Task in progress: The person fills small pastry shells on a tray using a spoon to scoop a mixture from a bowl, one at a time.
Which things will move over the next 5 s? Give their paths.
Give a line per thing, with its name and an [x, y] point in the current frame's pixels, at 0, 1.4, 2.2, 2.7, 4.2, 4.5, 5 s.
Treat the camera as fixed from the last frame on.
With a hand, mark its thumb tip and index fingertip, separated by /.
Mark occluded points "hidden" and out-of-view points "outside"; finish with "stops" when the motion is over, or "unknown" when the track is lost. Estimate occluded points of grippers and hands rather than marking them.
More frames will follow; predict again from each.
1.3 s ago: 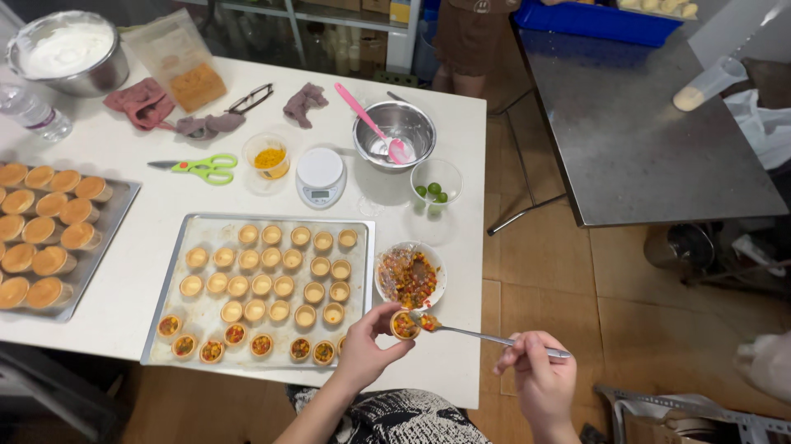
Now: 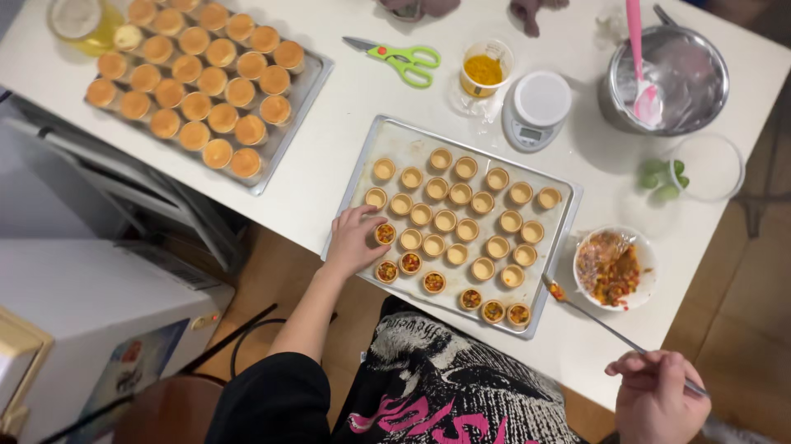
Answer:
long metal spoon: [622, 337] [669, 338] [495, 280] [343, 219] [305, 241] [416, 326] [569, 403]
left hand: [386, 248]/[384, 224] [551, 340]/[550, 316] [361, 289]/[363, 272] [235, 212]/[227, 208] [210, 202]/[226, 174] [296, 248]/[305, 236] [375, 227]/[388, 207]
right hand: [678, 358]/[647, 368] [693, 362]/[678, 345] [557, 295]/[520, 296] [376, 236]/[360, 233] [324, 277]/[313, 264] [448, 383]/[430, 345] outside/[576, 432]

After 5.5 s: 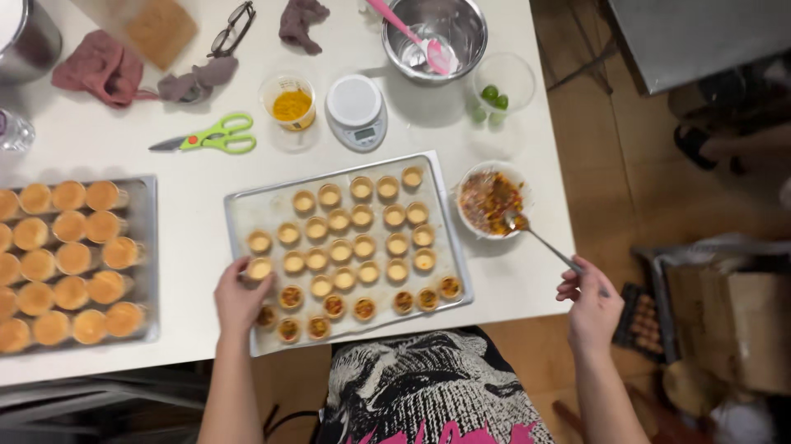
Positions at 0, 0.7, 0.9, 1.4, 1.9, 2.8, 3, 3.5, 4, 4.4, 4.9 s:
long metal spoon: [554, 250] [546, 213] [546, 196] [534, 213] [554, 220] [596, 213] [597, 208] [603, 231] [615, 230] [634, 233] [633, 235]
small round pastry shell: [258, 269] [435, 289] [440, 290] [450, 283] [459, 273] [521, 215] [527, 217] [536, 230] stops
left hand: [274, 279]/[252, 264] [448, 298]/[420, 277] [452, 301]/[428, 279] [459, 296]/[439, 271] [466, 288]/[447, 260] [530, 229]/[514, 201] [531, 233]/[518, 206] [540, 246]/[531, 215] stops
right hand: [590, 269]/[575, 259] [561, 212]/[554, 211] [564, 202]/[559, 198] [558, 205]/[548, 213] [586, 206]/[568, 216] [646, 199]/[622, 209] [636, 192]/[616, 201] [623, 247]/[616, 236] [640, 247]/[635, 238] [661, 250]/[657, 239] [667, 244]/[660, 239]

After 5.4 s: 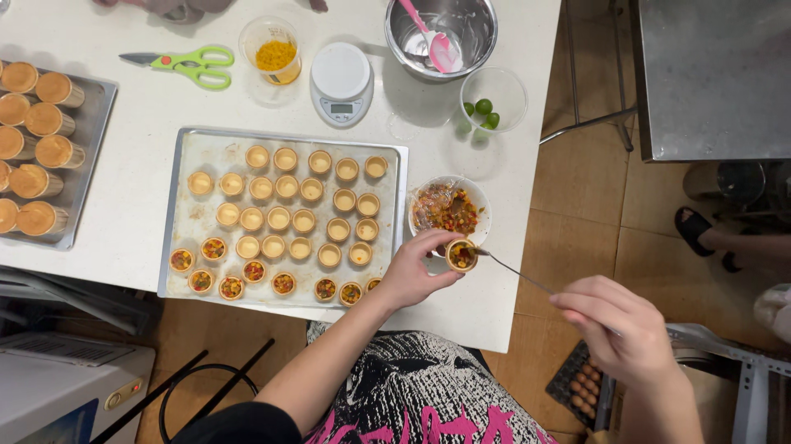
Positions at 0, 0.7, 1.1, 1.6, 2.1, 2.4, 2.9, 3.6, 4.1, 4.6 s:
long metal spoon: [541, 287] [506, 234] [491, 248] [518, 250] [489, 255] [510, 251] [535, 264] [542, 258] [559, 256] [502, 264]
small round pastry shell: [461, 255] [416, 252] [400, 259] [409, 255] [412, 256] [411, 256] [455, 240] [459, 241] [445, 234] [424, 238]
left hand: [460, 274]/[462, 236] [419, 272]/[413, 237] [406, 278]/[398, 245] [414, 272]/[406, 242] [417, 275]/[408, 243] [416, 273]/[407, 243] [458, 260]/[453, 225] [460, 259]/[455, 222] [447, 254]/[443, 218] [427, 257]/[421, 221]
right hand: [564, 309]/[560, 300] [514, 242]/[512, 239] [509, 251]/[500, 252] [553, 251]/[536, 255] [508, 257]/[498, 260] [547, 251]/[530, 255] [584, 272]/[563, 271] [586, 261]/[566, 263] [612, 269]/[589, 269] [514, 286]/[513, 282]

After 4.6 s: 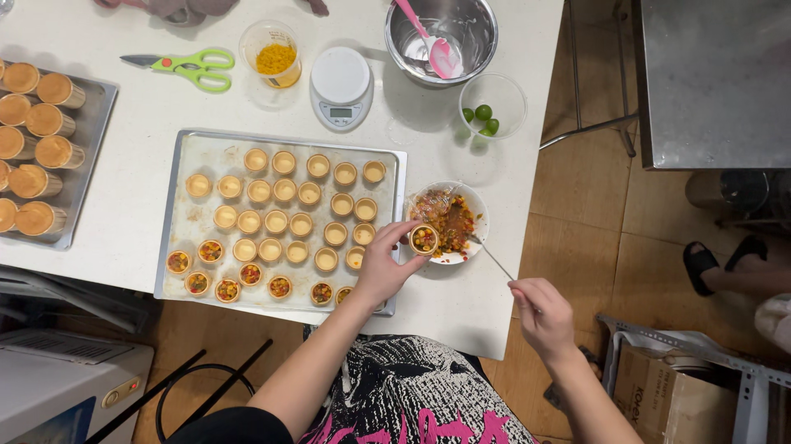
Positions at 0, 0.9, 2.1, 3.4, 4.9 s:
long metal spoon: [502, 268] [517, 281] [467, 267] [497, 264] [516, 271]
small round pastry shell: [424, 239] [435, 262] [384, 254] [451, 226] [467, 223]
left hand: [427, 259]/[421, 222] [439, 280]/[431, 240] [386, 275]/[380, 236] [456, 243]/[445, 213] [470, 243]/[469, 207]
right hand: [514, 289]/[513, 285] [572, 284]/[550, 288] [524, 267]/[506, 274] [546, 300]/[519, 285] [552, 293]/[534, 287]

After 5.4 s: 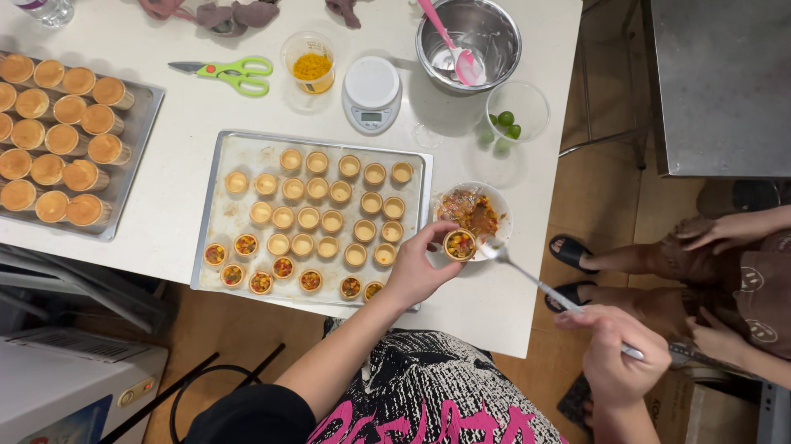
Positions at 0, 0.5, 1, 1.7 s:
long metal spoon: [556, 296] [528, 255] [499, 251] [499, 251]
small round pastry shell: [460, 245] [405, 262] [275, 289] [225, 230]
left hand: [462, 264]/[457, 228] [412, 279]/[400, 248] [290, 297]/[262, 283] [226, 243]/[222, 218]
right hand: [607, 316]/[583, 316] [557, 261]/[542, 269] [526, 245]/[501, 257] [461, 285]/[465, 266]

